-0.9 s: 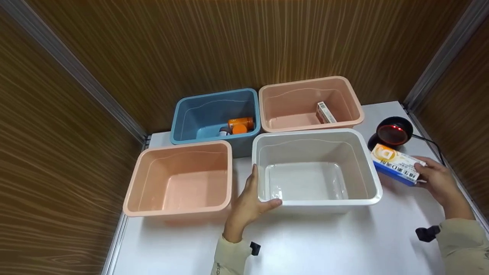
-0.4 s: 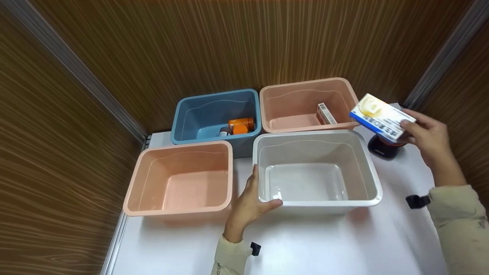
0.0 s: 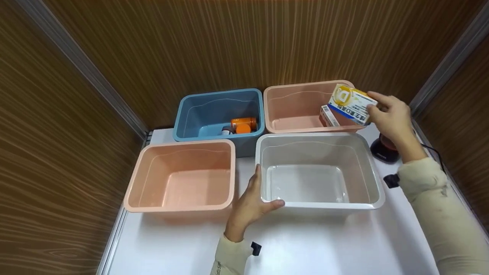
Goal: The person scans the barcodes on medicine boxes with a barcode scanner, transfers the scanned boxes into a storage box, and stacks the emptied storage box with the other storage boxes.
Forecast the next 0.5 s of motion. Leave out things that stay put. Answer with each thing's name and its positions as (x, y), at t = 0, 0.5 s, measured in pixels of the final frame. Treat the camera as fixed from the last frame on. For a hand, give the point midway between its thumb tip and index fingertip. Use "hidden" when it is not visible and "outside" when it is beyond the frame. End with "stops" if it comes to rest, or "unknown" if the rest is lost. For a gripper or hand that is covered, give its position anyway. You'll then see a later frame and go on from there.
white, yellow and blue medicine box: (352, 105) (327, 96)
right hand: (373, 97) (343, 91)

